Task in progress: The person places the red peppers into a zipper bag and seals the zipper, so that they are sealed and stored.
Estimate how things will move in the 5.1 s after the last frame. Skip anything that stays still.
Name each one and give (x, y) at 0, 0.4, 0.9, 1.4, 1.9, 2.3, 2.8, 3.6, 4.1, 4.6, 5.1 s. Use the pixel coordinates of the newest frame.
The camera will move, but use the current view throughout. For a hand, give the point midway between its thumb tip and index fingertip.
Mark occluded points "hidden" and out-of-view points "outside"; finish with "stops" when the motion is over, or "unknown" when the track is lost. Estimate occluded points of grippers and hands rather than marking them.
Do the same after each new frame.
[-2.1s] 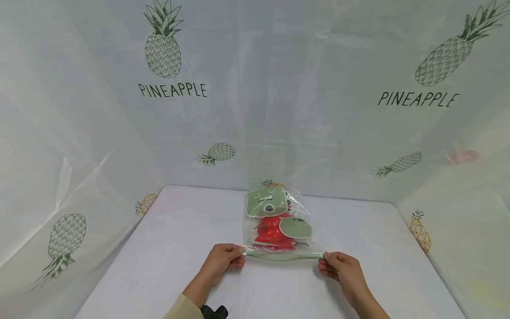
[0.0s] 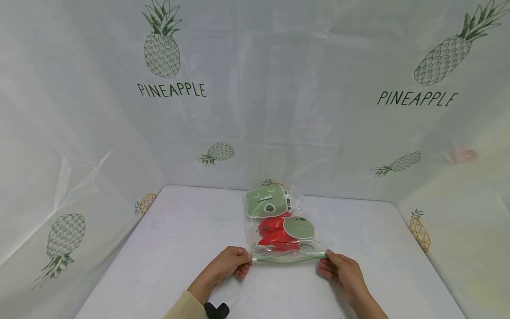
left hand: (253, 266) (256, 267) (257, 266) (257, 267) (254, 265) (250, 264) (247, 260) (249, 259) (248, 259) stops
right hand: (328, 258) (295, 265) (257, 266) (253, 265) (254, 264) (258, 262) (260, 261) (260, 261) (261, 261) (263, 260) (267, 260)

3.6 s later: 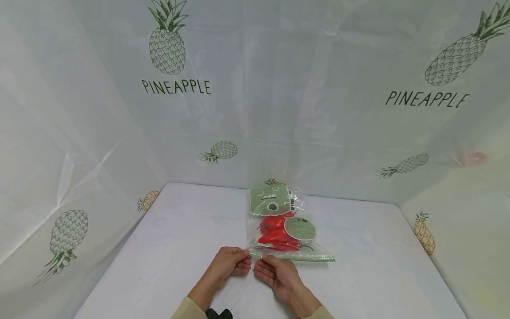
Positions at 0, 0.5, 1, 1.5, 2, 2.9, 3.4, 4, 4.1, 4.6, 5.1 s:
left hand: (251, 259) (251, 259) (250, 258) (248, 257) (247, 257) (247, 257) (246, 257) (245, 258) (245, 257) (243, 257) (241, 265)
right hand: (263, 261) (264, 261) (266, 261) (270, 260) (276, 262) (288, 263) (298, 264) (309, 266) (311, 266) (321, 267) (324, 273)

